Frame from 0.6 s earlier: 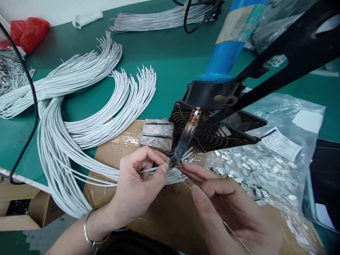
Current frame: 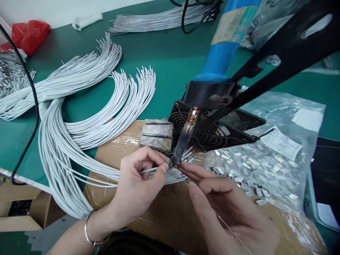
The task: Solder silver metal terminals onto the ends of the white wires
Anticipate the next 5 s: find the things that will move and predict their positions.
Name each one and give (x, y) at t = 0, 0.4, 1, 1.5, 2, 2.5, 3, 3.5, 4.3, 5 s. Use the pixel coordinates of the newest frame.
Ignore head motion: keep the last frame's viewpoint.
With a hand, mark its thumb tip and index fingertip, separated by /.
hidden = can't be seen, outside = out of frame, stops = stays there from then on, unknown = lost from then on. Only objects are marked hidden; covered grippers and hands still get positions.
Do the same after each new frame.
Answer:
white wire: (149, 171) (148, 171) (151, 173) (151, 173) (151, 174) (152, 174) (152, 173) (153, 174) stops
thin solder wire: (223, 222) (219, 218) (217, 218) (218, 218) (218, 218) (217, 216) (215, 214) (215, 215) (217, 218) (217, 220)
right hand: (187, 181)/(193, 195) (188, 180)/(192, 195) (185, 182)/(190, 195) (183, 182)/(190, 193) (185, 180)/(188, 192) (185, 180)/(188, 192) (185, 180)/(188, 192) (183, 179)/(187, 190) (183, 179)/(185, 190) (183, 181)/(187, 195)

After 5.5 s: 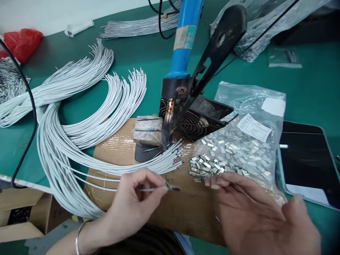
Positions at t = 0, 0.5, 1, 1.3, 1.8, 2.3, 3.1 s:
white wire: (148, 190) (105, 198) stops
white wire: (101, 188) (101, 188) (101, 206) (96, 208) (94, 210) (94, 208) (97, 208)
thin solder wire: (243, 193) (252, 215) (254, 245) (234, 243) (207, 235) (206, 232) (213, 239)
silver metal terminal: hidden (197, 180) (197, 180) (190, 194) (166, 198) (166, 198) (169, 204)
left hand: (165, 186)/(164, 194) (134, 178)/(139, 178) (171, 214)/(169, 216) (169, 192)/(161, 193) (171, 194)/(158, 201) (172, 198)/(156, 200) (164, 199)/(158, 212)
right hand: (284, 189)/(226, 181) (260, 197)/(217, 189) (203, 186)/(203, 185) (191, 194)/(190, 192) (167, 198)/(161, 192) (168, 200)/(161, 196) (169, 209)/(167, 217)

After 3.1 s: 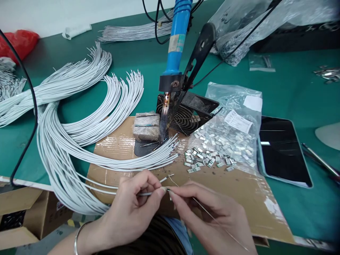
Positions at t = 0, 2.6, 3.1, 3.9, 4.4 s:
white wire: (104, 192) (92, 219) (74, 233) (58, 243) (58, 249)
thin solder wire: (206, 211) hidden hidden outside outside
silver metal terminal: (168, 189) (187, 177) stops
left hand: (164, 184)/(159, 197) (164, 199)/(157, 207) (160, 217)/(156, 225) (150, 236)/(149, 238) (151, 245)/(152, 247)

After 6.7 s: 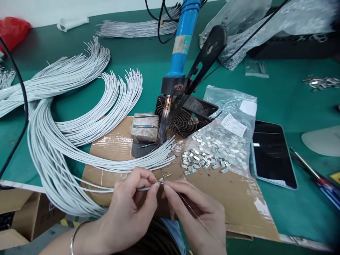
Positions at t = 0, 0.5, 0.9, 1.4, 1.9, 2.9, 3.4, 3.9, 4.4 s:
white wire: (102, 192) (144, 191) (143, 188) (135, 177) (140, 181) (145, 182) (146, 177) (142, 164) (141, 157)
thin solder wire: (191, 209) (183, 219) (185, 217) (232, 221) (225, 217) (207, 204) (195, 178) (179, 175) (194, 188)
silver metal terminal: (183, 179) (183, 179) (183, 179) (183, 179) (185, 177) (167, 177) (170, 176) (162, 161) (160, 153)
left hand: (155, 183)/(155, 189) (158, 178)/(156, 189) (162, 176)/(156, 187) (150, 169)/(149, 177) (153, 172)/(153, 181) (160, 176)/(161, 186) (160, 173)/(160, 181) (156, 160)/(153, 166) (154, 152)/(153, 158)
right hand: (164, 186)/(159, 184) (160, 189)/(157, 189) (162, 188)/(158, 188) (197, 181)/(194, 179) (186, 180)/(186, 179) (169, 175)/(166, 179) (192, 172)/(175, 165) (186, 170)/(183, 186) (172, 162)/(174, 171)

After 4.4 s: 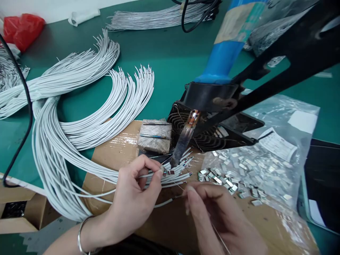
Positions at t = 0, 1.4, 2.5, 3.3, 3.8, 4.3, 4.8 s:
thin solder wire: (217, 232) (224, 229) (225, 230) (223, 230) (222, 227) (221, 226) (220, 225)
silver metal terminal: (171, 172) (174, 167) (175, 167) (177, 169) stops
right hand: (186, 188)/(188, 199) (190, 180)/(194, 201) (190, 178)/(193, 201) (188, 180)/(192, 197) stops

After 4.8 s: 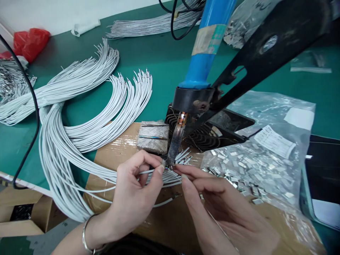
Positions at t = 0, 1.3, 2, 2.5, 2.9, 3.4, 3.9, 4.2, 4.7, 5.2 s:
right hand: (183, 177)/(185, 191) (183, 175)/(185, 190) (181, 178)/(183, 190) (181, 178)/(184, 190) (181, 176)/(183, 188) (180, 177)/(183, 188) (180, 175)/(182, 186) (179, 177)/(182, 187) (179, 177)/(180, 185) (177, 177)/(178, 182)

